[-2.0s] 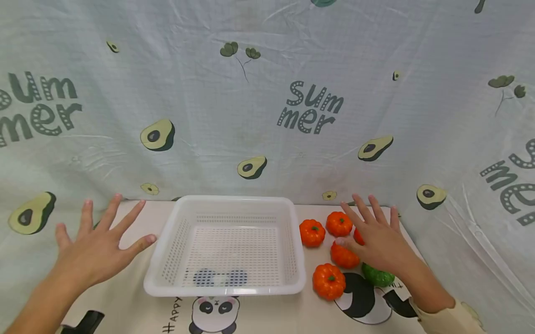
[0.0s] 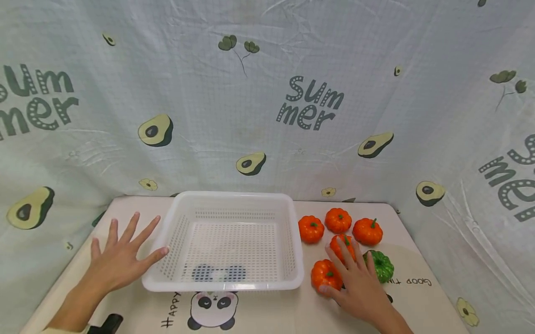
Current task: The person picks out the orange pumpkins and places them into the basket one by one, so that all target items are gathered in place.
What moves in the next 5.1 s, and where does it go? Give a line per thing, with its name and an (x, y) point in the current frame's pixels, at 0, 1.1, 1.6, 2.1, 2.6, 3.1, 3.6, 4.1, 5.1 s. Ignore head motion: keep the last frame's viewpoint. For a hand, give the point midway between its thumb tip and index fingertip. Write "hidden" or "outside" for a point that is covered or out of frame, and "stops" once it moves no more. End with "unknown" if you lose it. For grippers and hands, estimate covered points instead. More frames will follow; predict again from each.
small orange pumpkin: (326, 277) (326, 277) (327, 277) (328, 275) (329, 273) (328, 268) (323, 261) (312, 253) (288, 243)
right hand: (319, 266) (319, 272) (319, 273) (321, 272) (321, 269) (320, 264) (316, 257) (305, 250) (280, 243)

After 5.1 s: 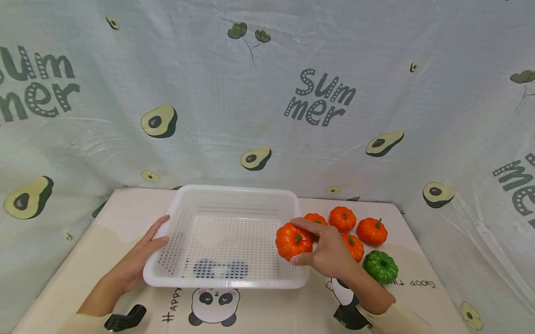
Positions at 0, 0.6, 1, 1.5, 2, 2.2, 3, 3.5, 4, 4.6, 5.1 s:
small orange pumpkin: (294, 242) (275, 236) (262, 233) (247, 231) (235, 226) (230, 225) (220, 221) (213, 218) (210, 216) (208, 214) (208, 212)
right hand: (284, 241) (266, 235) (253, 233) (237, 231) (226, 227) (222, 226) (211, 221) (204, 219) (202, 216) (199, 215) (199, 212)

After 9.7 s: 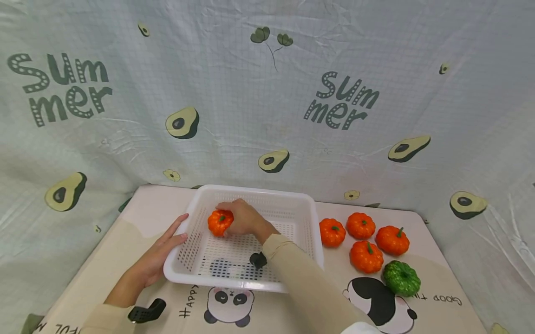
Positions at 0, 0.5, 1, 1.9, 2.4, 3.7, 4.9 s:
right hand: (217, 221) (225, 206) (236, 198) (275, 193) (296, 194) (327, 209) (324, 230)

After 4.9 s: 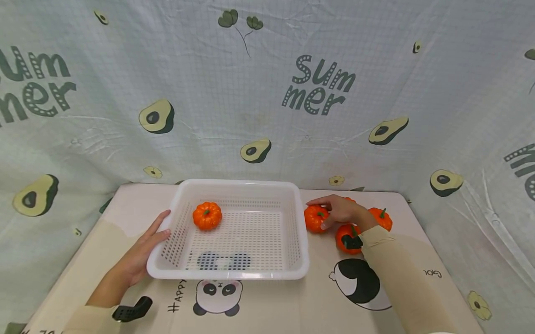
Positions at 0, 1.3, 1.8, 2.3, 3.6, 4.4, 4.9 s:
small orange pumpkin: (316, 219) (320, 215) (320, 214) (316, 212) (293, 210) (277, 212) (267, 212)
right hand: (310, 216) (314, 213) (315, 212) (312, 209) (287, 208) (272, 210) (263, 210)

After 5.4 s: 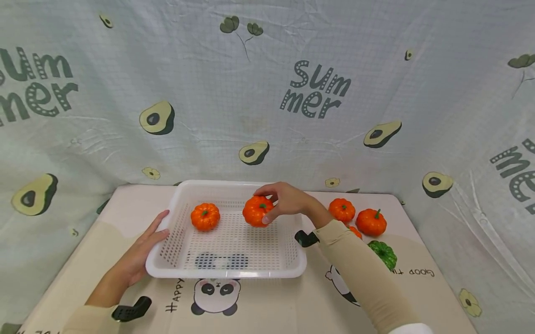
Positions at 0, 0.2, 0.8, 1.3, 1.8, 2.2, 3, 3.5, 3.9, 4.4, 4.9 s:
small orange pumpkin: (258, 212) (255, 212) (247, 213) (243, 212) (240, 212) (238, 211) (237, 211) (237, 212) (237, 214) stops
right hand: (253, 209) (250, 210) (243, 210) (238, 209) (235, 208) (233, 208) (233, 208) (232, 208) (232, 211) stops

